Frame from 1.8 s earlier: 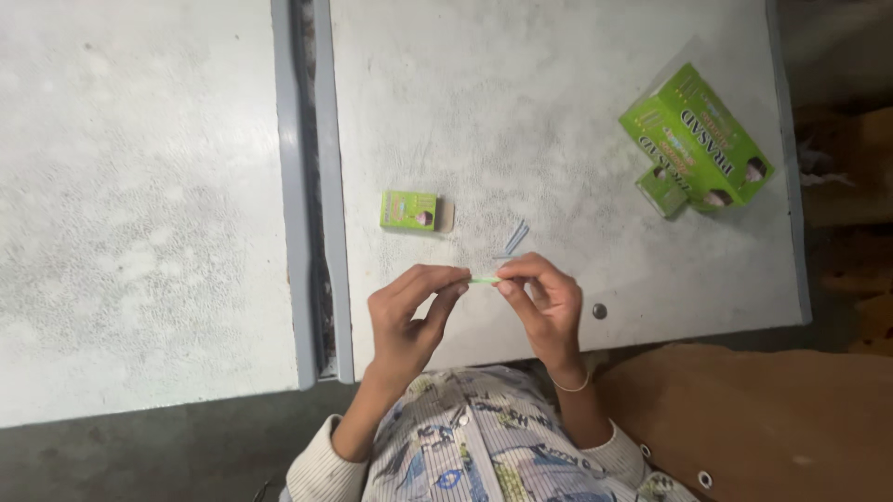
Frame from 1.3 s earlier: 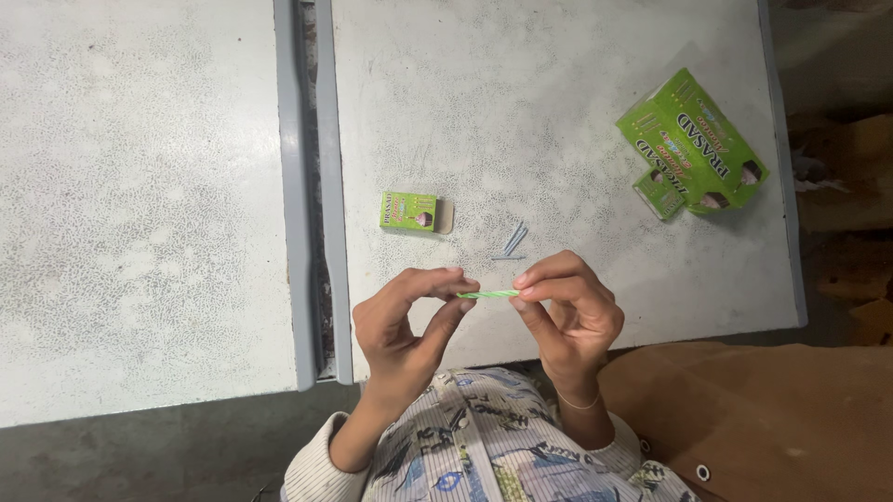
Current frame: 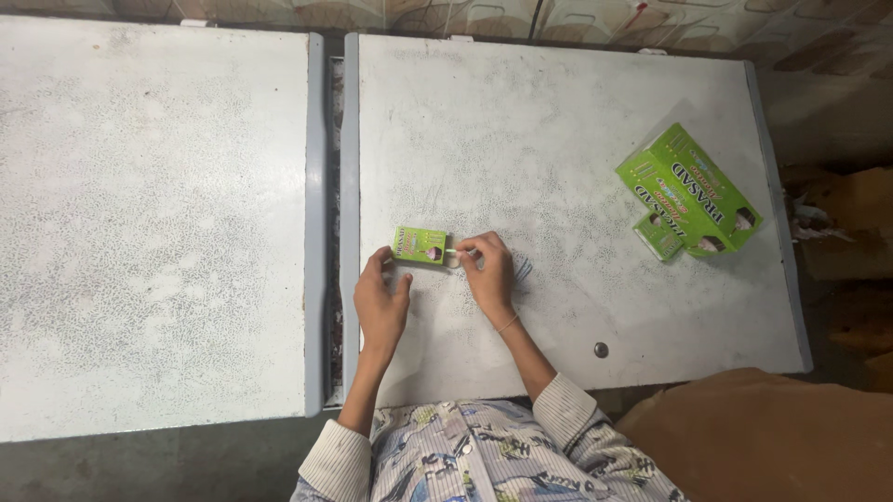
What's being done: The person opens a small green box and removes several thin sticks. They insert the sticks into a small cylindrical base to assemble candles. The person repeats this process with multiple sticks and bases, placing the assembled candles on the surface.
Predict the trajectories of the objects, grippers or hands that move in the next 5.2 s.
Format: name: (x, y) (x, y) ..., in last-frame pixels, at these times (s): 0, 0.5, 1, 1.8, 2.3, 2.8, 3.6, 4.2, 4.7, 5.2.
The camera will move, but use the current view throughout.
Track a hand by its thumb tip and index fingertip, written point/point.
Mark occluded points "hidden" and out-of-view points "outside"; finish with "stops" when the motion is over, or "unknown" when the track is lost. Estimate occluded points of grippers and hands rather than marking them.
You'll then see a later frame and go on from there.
thin blue candle: hidden hidden (515, 294) (497, 290) (476, 291) (477, 290) (477, 258) (451, 234) hidden hidden
left hand: (408, 274)/(386, 247) (407, 275)/(386, 248) (428, 294)/(422, 271) (484, 303)/(485, 286) (458, 288)/(460, 281) (462, 295)/(462, 290) (447, 262)/(432, 235) (412, 266)/(380, 240) (412, 263)/(384, 238) (411, 259)/(393, 232)
right hand: (458, 254)/(459, 249) (469, 255)/(466, 245) (531, 302)/(533, 290) (502, 306)/(502, 286) (475, 300)/(475, 291) (491, 293)/(491, 288) (511, 261)/(507, 257) (469, 240)/(470, 231) (455, 243)/(451, 230) (525, 268)/(542, 251)

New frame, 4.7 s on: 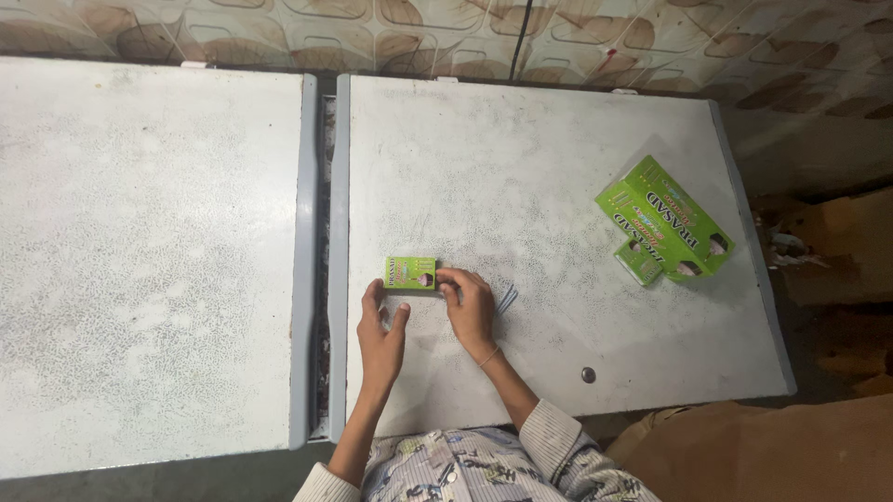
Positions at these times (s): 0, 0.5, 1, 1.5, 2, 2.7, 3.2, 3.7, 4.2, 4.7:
thin blue candle: (509, 301) (509, 301) (509, 301) (493, 311) (476, 321) (467, 320) (468, 320) (470, 316) (467, 315) (457, 276)
left hand: (404, 305)/(377, 281) (404, 302)/(387, 276) (418, 312)/(406, 287) (418, 312)/(416, 293) (463, 325)/(454, 294) (452, 323)/(449, 307) (453, 323)/(449, 308) (452, 320)/(448, 308) (449, 318)/(447, 301) (422, 318)/(387, 277)
right hand: (446, 286)/(443, 273) (514, 311)/(531, 294) (501, 320)/(528, 297) (537, 322)/(542, 310) (489, 321)/(489, 319) (479, 324)/(483, 316) (479, 320)/(484, 314) (484, 319)/(485, 312) (483, 313)/(483, 318) (467, 278)/(469, 273)

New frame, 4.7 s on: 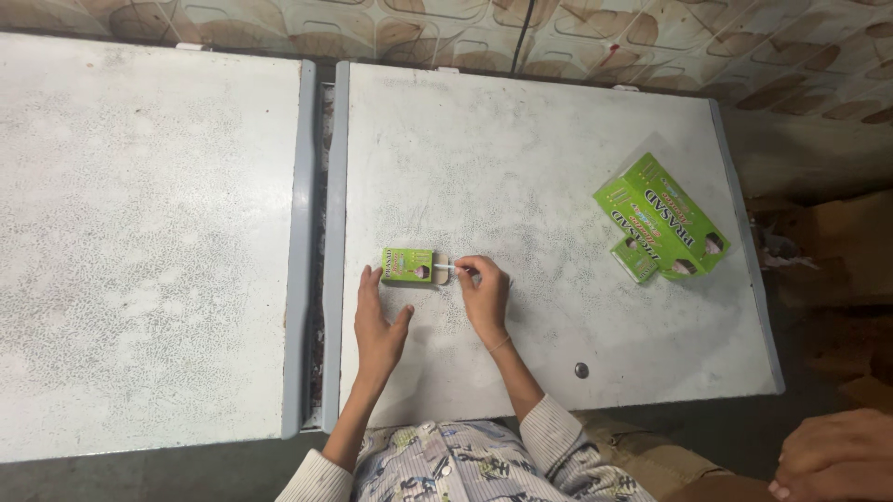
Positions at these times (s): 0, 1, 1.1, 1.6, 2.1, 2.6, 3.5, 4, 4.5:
thin blue candle: (505, 285) (505, 285) (505, 285) (505, 285) (505, 285) (500, 276) (529, 282) (525, 283) (518, 280)
left hand: (411, 308)/(375, 268) (401, 294)/(385, 250) (394, 290)/(387, 247) (387, 289)/(377, 254) (412, 321)/(406, 295) (359, 341)/(355, 317) (346, 355)/(354, 333) (344, 359)/(356, 335) (343, 364)/(356, 333)
right hand: (456, 269)/(459, 264) (441, 269)/(439, 258) (443, 267)/(439, 254) (512, 272)/(517, 257) (476, 309)/(507, 276) (481, 302)/(511, 278) (516, 306)/(544, 287) (522, 309)/(524, 307) (517, 305)/(516, 303)

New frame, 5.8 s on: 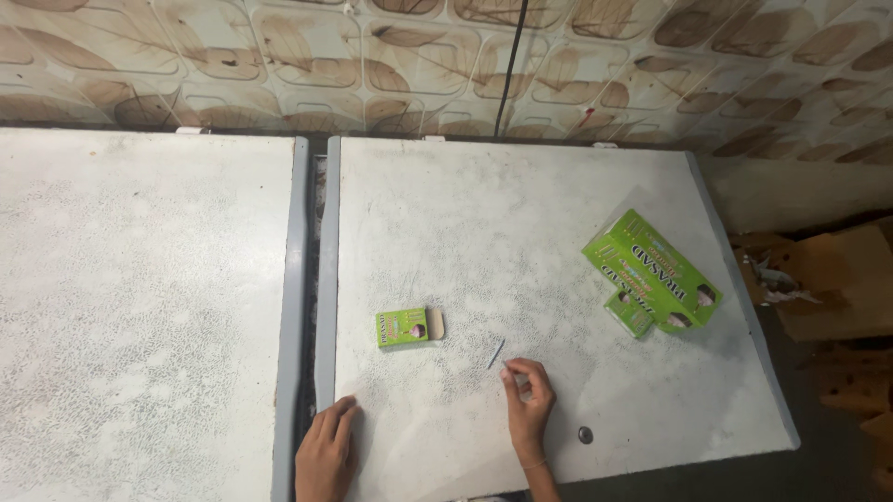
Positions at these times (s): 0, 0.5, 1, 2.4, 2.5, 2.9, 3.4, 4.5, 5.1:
thin blue candle: (505, 365) (464, 360) (445, 364) (433, 324) (431, 324) hidden hidden hidden hidden
thin blue candle: (497, 353) (497, 353) (497, 353) (497, 353) (497, 353) (497, 353) (497, 353) (448, 367) (451, 324)
left hand: (342, 435)/(354, 407) (416, 380)/(410, 352) (433, 373)/(429, 354) (385, 361)/(368, 336) (385, 361)/(367, 336) (389, 360)/(372, 335) (376, 365)/(365, 341) (432, 379)/(431, 364) (384, 357)/(380, 339)
right hand: (505, 369)/(507, 365) (471, 364)/(469, 360) (456, 364)/(458, 360) (435, 330)/(440, 321) (435, 330)/(440, 322) (436, 336)/(429, 321) (479, 362)/(511, 348) (459, 375)/(463, 369) (464, 324)/(461, 319)

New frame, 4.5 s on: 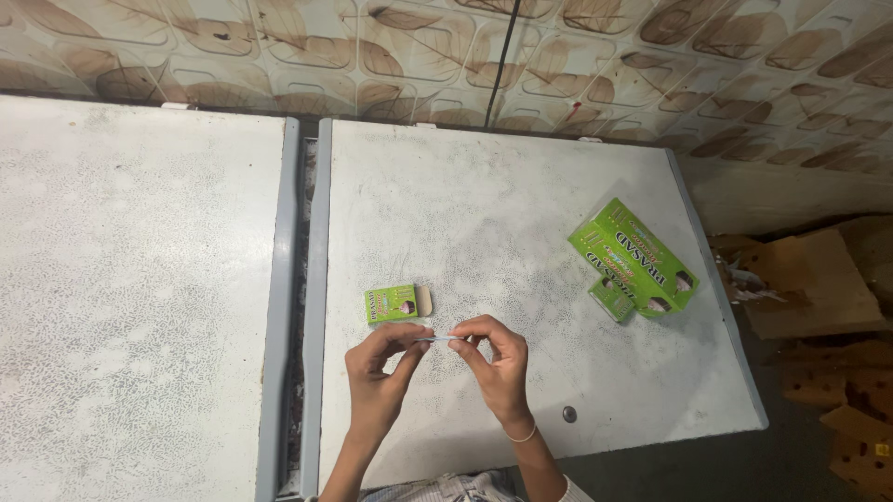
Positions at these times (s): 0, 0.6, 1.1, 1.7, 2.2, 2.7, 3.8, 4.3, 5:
small green candle box: (392, 304) (392, 304) (389, 302) (385, 302) (400, 301) (424, 329) (430, 361) (431, 372) (442, 379)
small green candle box: (611, 298) (611, 298) (611, 298) (604, 291) (482, 334) (615, 331) stops
thin blue candle: (440, 337) (441, 303) (422, 303) hidden hidden hidden hidden hidden hidden
left hand: (426, 346)/(425, 331) (376, 330)/(372, 313) (376, 342)/(361, 319) (361, 351)/(335, 326) (397, 334)/(390, 285) (434, 353)/(406, 309) (443, 359)/(402, 327) (425, 349)/(412, 341) (423, 353)/(419, 332)
right hand: (451, 342)/(456, 337) (454, 301)/(451, 297) (424, 307)/(423, 294) (564, 302)/(598, 284) (456, 351)/(478, 343) (430, 337)/(431, 313) (453, 344)/(452, 331) (452, 352)/(450, 343) (456, 351)/(452, 337)

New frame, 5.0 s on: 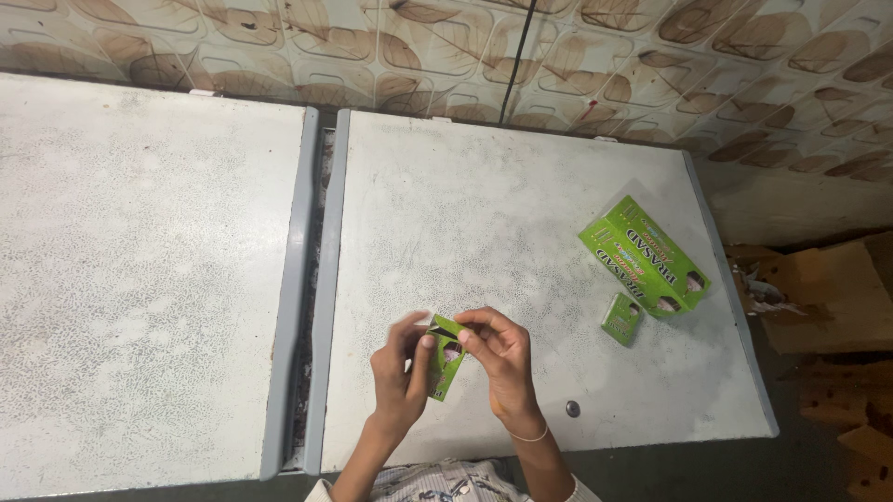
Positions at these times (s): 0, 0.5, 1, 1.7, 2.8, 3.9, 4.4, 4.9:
small green candle box: (444, 358) (444, 362) (441, 368) (425, 364) (119, 324) stops
small green candle box: (622, 319) (622, 319) (622, 319) (622, 319) (622, 319) (438, 341) (431, 346) (431, 351)
left hand: (428, 336)/(424, 315) (430, 340)/(432, 335) (430, 344)/(435, 339) (416, 327)/(423, 325) (372, 329)/(355, 310) (440, 372)/(429, 322) (427, 371)/(415, 314) (417, 372)/(418, 319)
right hand: (459, 336)/(456, 322) (460, 339)/(459, 332) (457, 344)/(456, 336) (441, 364)/(433, 331) (524, 326)/(533, 315) (444, 366)/(453, 316) (473, 347)/(464, 326) (466, 351)/(465, 334)

